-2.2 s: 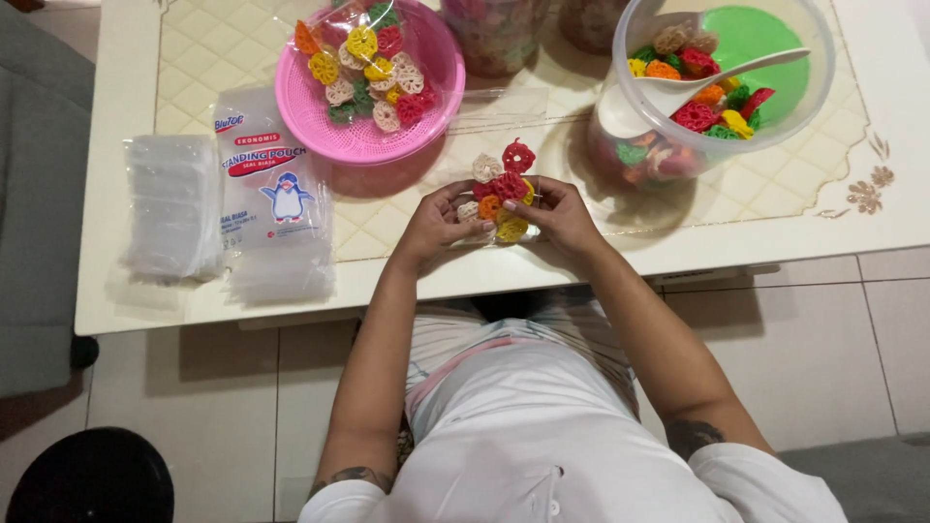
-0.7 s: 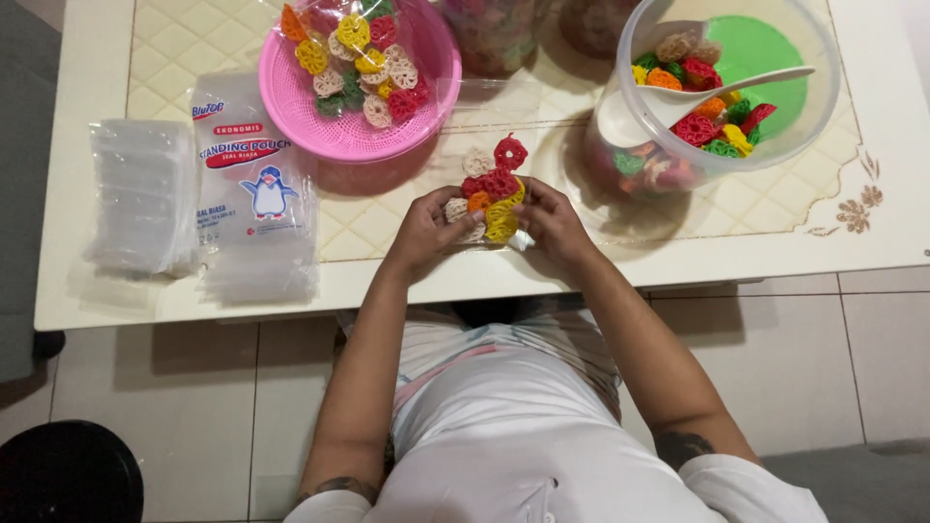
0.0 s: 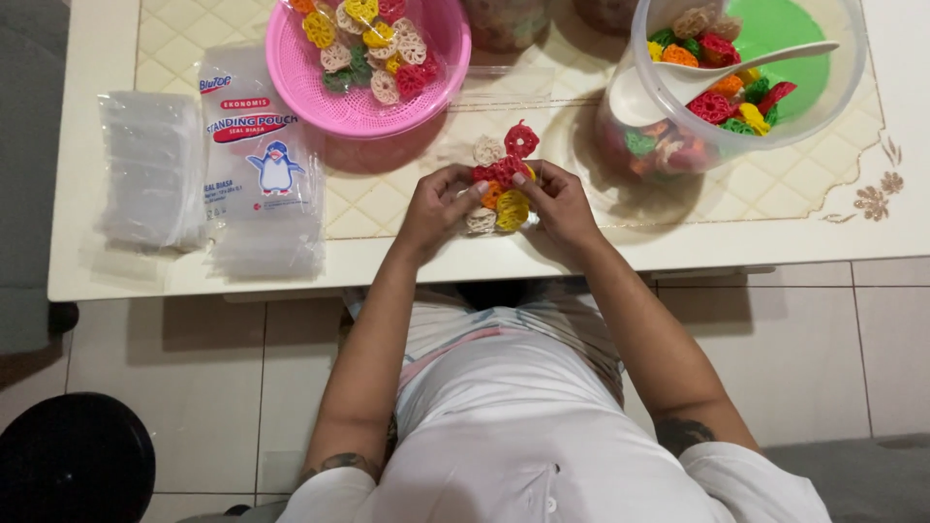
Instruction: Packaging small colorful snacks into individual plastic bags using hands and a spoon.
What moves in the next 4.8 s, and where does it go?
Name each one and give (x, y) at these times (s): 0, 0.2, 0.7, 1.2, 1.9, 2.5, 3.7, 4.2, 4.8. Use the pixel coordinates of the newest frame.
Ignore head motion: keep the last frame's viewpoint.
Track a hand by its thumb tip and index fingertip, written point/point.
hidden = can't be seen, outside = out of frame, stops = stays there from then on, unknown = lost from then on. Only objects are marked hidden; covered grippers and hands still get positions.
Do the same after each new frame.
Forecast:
clear plastic pouch of colorful snacks: (500, 169) (497, 173) (496, 181) (504, 180) (502, 178) (491, 193) (506, 200) (528, 198) (524, 196)
white plastic spoon: (703, 78) (703, 78) (703, 78) (703, 78) (703, 78) (703, 78) (778, 54) (706, 88) (713, 97)
left hand: (492, 186)/(488, 179) (483, 180)/(482, 173) (487, 178)/(485, 184) (477, 202)/(488, 177) (478, 193)/(484, 170) (518, 220)/(470, 121) (530, 236)/(509, 131) (548, 235)/(534, 130) (546, 232)/(528, 124)
right hand: (507, 175)/(504, 169) (512, 172)/(507, 175) (523, 164)/(510, 183) (533, 152)/(511, 168) (518, 172)/(514, 169) (527, 184)/(490, 190) (803, 44)/(829, 45) (725, 88)/(747, 82) (729, 102)/(744, 92)

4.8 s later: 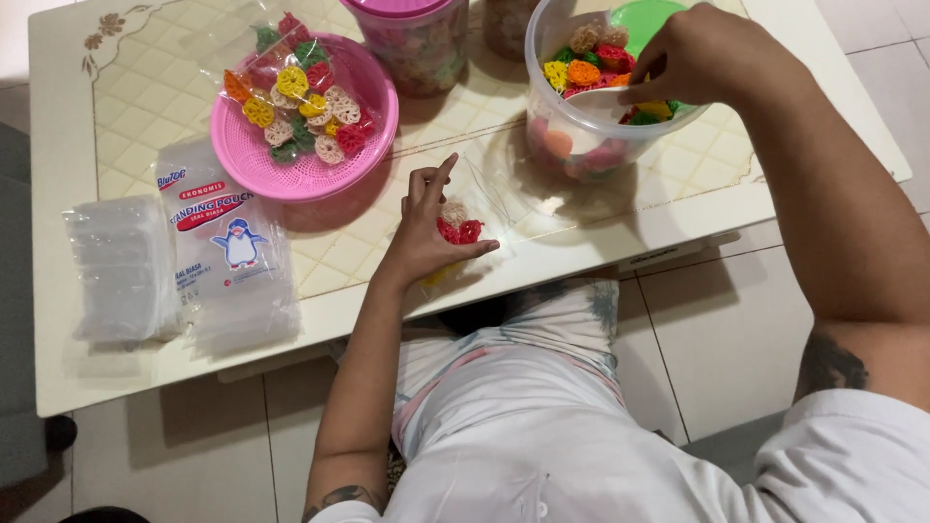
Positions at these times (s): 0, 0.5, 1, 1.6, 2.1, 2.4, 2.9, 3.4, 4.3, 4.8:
white plastic spoon: (613, 99) (615, 104) (613, 102) (614, 85) (585, 90) (599, 71) (614, 93) (599, 98) (616, 77) (536, 153)
orange lattice snack: hidden hidden hidden hidden hidden hidden hidden hidden (555, 106) (483, 195)
left hand: (494, 249)/(455, 156) (497, 249)/(456, 157) (498, 248)/(458, 157) (495, 248)/(454, 157) (494, 246)/(453, 157) (495, 247)/(453, 158) (496, 248)/(456, 157) (497, 248)/(457, 157) (500, 244)/(455, 151) (516, 251)/(470, 162)
right hand: (627, 100)/(639, 89) (625, 107)/(647, 95) (616, 113)/(635, 94) (630, 83)/(657, 72) (597, 92)/(616, 72) (614, 68)/(638, 55) (626, 94)/(651, 76) (606, 103)/(627, 94) (641, 66)/(679, 76) (551, 151)/(585, 142)

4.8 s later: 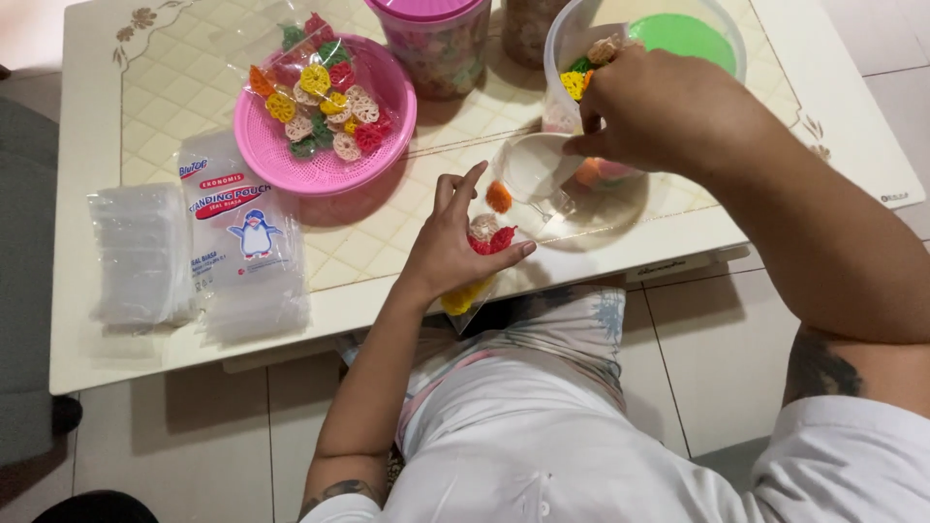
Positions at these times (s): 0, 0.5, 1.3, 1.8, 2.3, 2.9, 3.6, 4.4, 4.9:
clear plastic pouch of colorful snacks: (493, 227) (475, 221) (480, 223) (470, 215) (473, 211) (461, 211) (447, 218) (451, 226) (441, 244)
white plastic spoon: (552, 157) (672, 39) (616, 111) (658, 74) (600, 92) (582, 70) (636, 105) stops
orange lattice snack: (498, 196) (481, 198) (487, 202) (475, 192) (477, 187) (460, 190) (435, 186) (424, 196) (419, 215)
green lattice snack: hidden hidden hidden (603, 93) (542, 120) (469, 208) (440, 192) (447, 192) (449, 212)
left hand: (528, 252)/(487, 164) (509, 242)/(465, 162) (511, 246)/(467, 163) (509, 239)/(452, 152) (514, 239)/(450, 142) (498, 231)/(428, 145) (446, 197)/(407, 184) (419, 193)/(427, 184) (421, 192)/(430, 190)
right hand: (568, 156)/(601, 148) (700, 34)/(734, 38) (624, 116)/(640, 108) (679, 70)/(709, 70) (621, 84)/(648, 83) (608, 68)/(643, 66) (538, 172)/(538, 148) (448, 195)/(446, 193) (459, 188)/(462, 195)

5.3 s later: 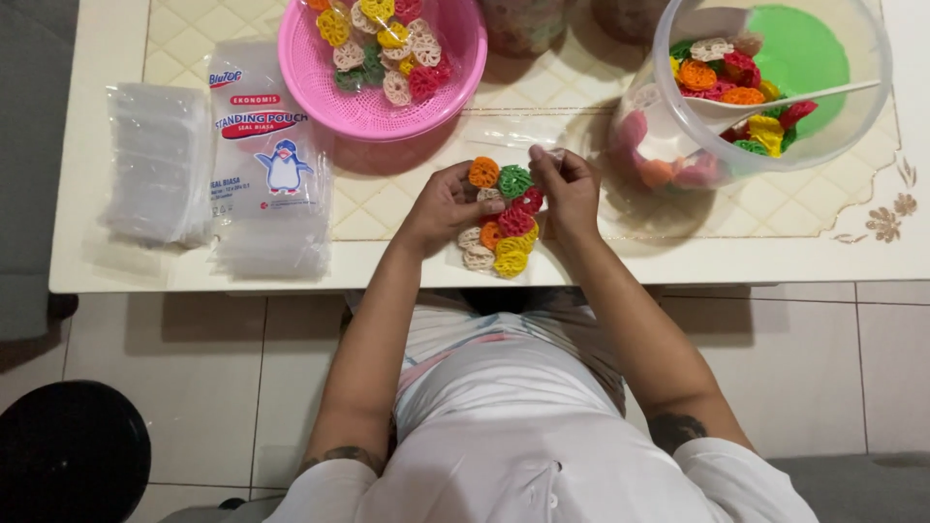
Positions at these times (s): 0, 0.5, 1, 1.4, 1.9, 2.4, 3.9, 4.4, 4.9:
clear plastic pouch of colorful snacks: (503, 206) (492, 184) (485, 179) (492, 183) (487, 172) (493, 169) (523, 172) (533, 169) (517, 161)
orange lattice snack: (484, 173) (462, 155) (460, 142) (474, 147) (465, 142) (479, 134) (544, 134) (572, 137) (563, 147)
green lattice snack: (513, 182) (486, 161) (478, 159) (484, 171) (475, 167) (489, 160) (531, 151) (555, 145) (537, 149)
left hand: (509, 210)/(503, 178) (501, 204)/(488, 153) (481, 179)/(478, 145) (476, 180)/(485, 149) (479, 187)/(482, 141) (506, 206)/(493, 161) (517, 215)/(505, 193) (509, 231)/(511, 181) (476, 172)/(476, 149)
right hand: (527, 149)/(535, 171) (515, 171)/(521, 148) (492, 195)/(507, 169) (483, 206)/(509, 178) (481, 208)/(496, 172) (500, 180)/(505, 168) (513, 176)/(515, 177) (530, 151)/(531, 147) (557, 142)/(544, 143)

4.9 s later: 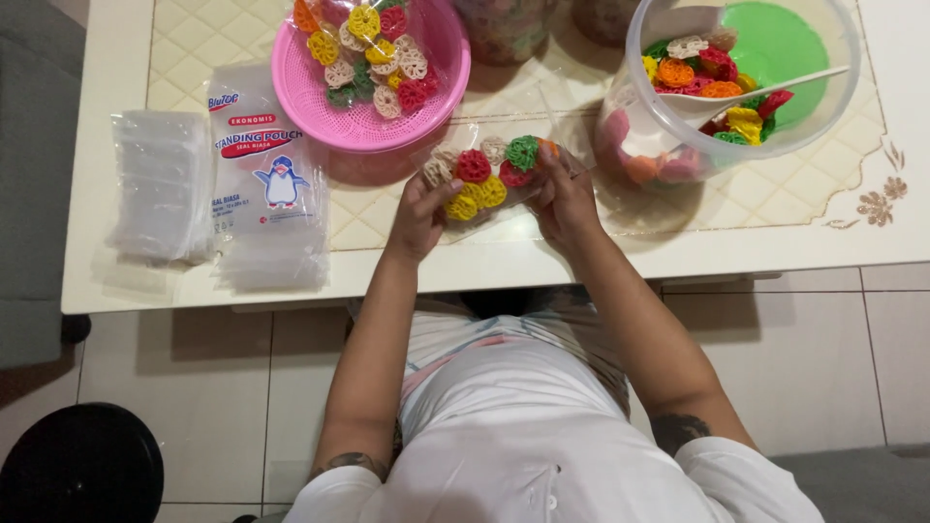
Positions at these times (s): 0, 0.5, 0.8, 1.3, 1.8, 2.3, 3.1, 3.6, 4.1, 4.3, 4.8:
clear plastic pouch of colorful snacks: (503, 166) (465, 187) (459, 196) (489, 206) (484, 209) (493, 222) (497, 224) (502, 222) (493, 223) (494, 222) (488, 177)
orange lattice snack: (546, 150) (510, 186) (498, 208) (523, 198) (516, 180) (515, 187) (516, 188) (518, 186) (509, 186) (511, 186) (480, 142)
green lattice snack: (522, 153) (487, 173) (482, 187) (493, 185) (485, 188) (485, 202) (487, 212) (490, 209) (479, 211) (479, 217) (472, 184)
left hand: (463, 178)/(462, 156) (435, 196)/(426, 179) (415, 198)/(395, 177) (426, 203)/(416, 191) (469, 149)/(467, 149) (475, 159)/(475, 157) (483, 163)/(483, 159) (490, 165)/(487, 157) (479, 163)/(476, 159) (465, 161)/(473, 163) (409, 150)/(445, 141)
right hand: (541, 145)/(529, 147) (518, 163)/(520, 168) (512, 191)/(515, 194) (523, 167)/(527, 162) (506, 156)/(510, 148) (495, 169)/(498, 156) (496, 166)/(501, 157) (491, 163)/(498, 155) (490, 161)/(490, 155) (506, 150)/(497, 159) (513, 223)/(514, 199)

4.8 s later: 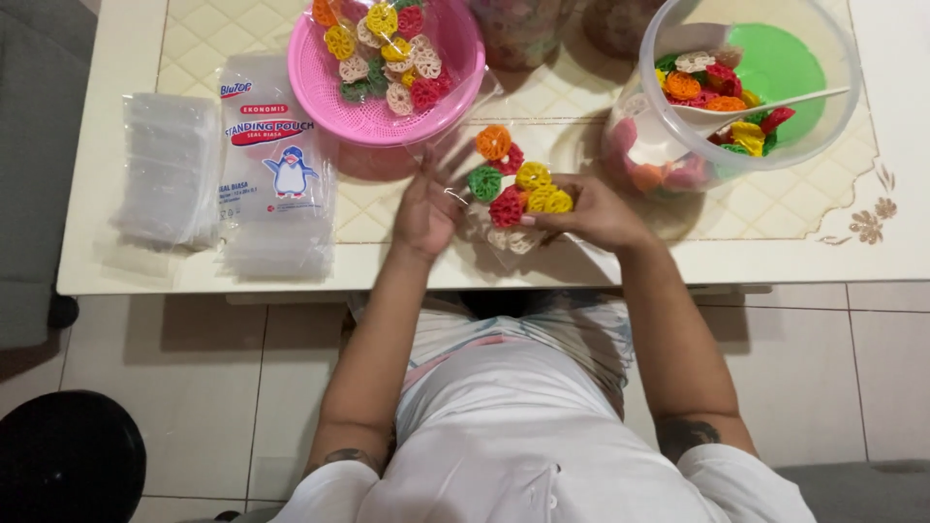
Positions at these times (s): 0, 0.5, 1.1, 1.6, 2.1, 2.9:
orange lattice snack: (494, 142) (482, 154) (501, 144) (485, 133) (508, 143) (510, 153)
green lattice snack: (484, 183) (474, 186) (478, 164) (461, 161) (476, 155) (479, 164)
left hand: (425, 147)/(459, 140) (495, 197)/(499, 183) (491, 183)/(498, 175) (500, 190)/(502, 183) (473, 195)/(482, 175) (469, 221)/(494, 173)
right hand: (523, 223)/(524, 200) (525, 226)/(531, 205) (528, 191)/(542, 203) (520, 200)/(531, 206) (521, 234)/(516, 179) (526, 197)/(514, 178)

